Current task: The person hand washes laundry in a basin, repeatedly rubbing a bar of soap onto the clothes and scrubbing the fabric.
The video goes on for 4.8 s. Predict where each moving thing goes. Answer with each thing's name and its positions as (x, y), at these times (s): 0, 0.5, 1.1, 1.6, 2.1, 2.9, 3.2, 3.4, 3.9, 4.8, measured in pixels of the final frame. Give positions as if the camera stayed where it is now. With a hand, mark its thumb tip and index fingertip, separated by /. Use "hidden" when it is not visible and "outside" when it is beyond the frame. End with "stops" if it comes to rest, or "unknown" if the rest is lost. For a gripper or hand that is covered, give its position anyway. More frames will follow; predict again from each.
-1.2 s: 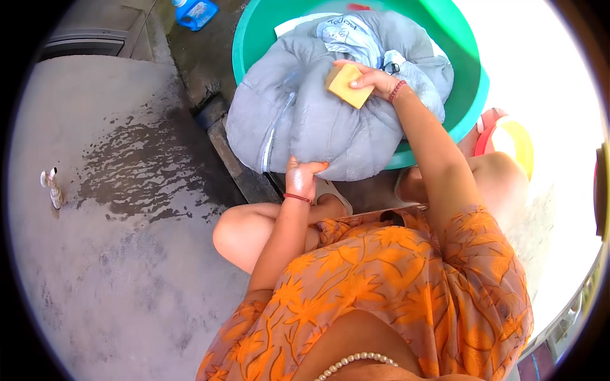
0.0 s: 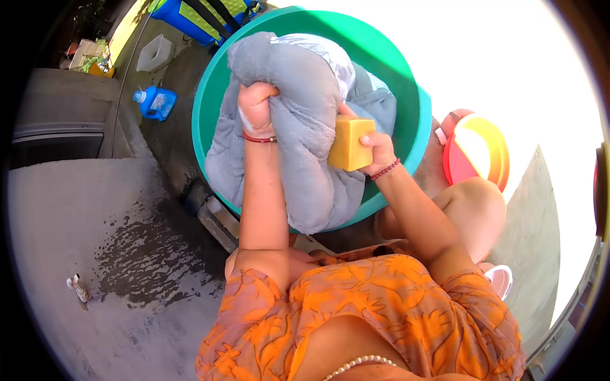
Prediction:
yellow soap bar: (352, 143) (361, 153) (408, 95) (408, 75) (387, 76) (363, 91) (254, 157) (268, 174) (278, 143) (293, 130)
grey padded garment: (297, 133) (307, 162) (313, 155) (319, 145) (312, 142) (303, 152) (300, 156) (297, 154) (288, 164) (267, 186)
left hand: (270, 92)/(267, 61) (257, 229)/(256, 208) (304, 152)/(301, 144) (289, 102)/(297, 97) (317, 100)/(312, 90) (320, 176)/(322, 171) (282, 187)/(270, 179) (292, 207)/(282, 199) (298, 209)/(284, 206) (247, 170)/(243, 161)
right hand: (366, 139)/(338, 107) (379, 145)/(355, 139) (455, 75)/(405, 60) (446, 56)/(409, 44) (425, 54)/(380, 45) (371, 77)/(358, 78) (254, 160)/(242, 135) (268, 181)/(254, 158) (272, 152)/(266, 138) (303, 118)/(281, 111)

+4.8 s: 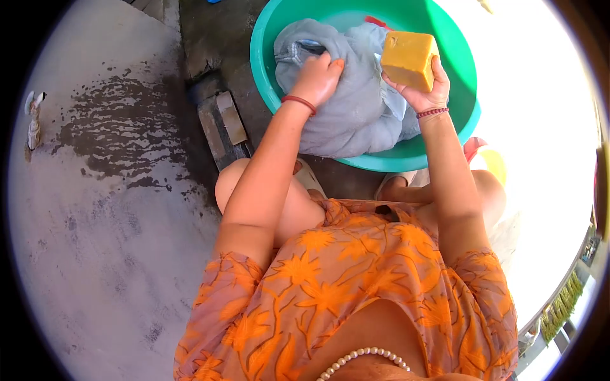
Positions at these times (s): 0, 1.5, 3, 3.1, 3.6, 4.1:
yellow soap bar: (410, 60) (397, 73) stops
grey padded garment: (345, 90) (370, 76) (362, 73) (362, 76) (354, 98) (363, 106)
left hand: (340, 64)/(333, 56) (322, 59)/(317, 63) (338, 75)/(324, 66) (337, 78)/(323, 68) (269, 85)/(283, 61) (293, 68)/(289, 59)
right hand: (438, 57)/(409, 41) (317, 57)/(326, 54) (333, 92)/(337, 73) (345, 101)/(348, 68) (370, 96)/(367, 85) (319, 149)/(326, 134)

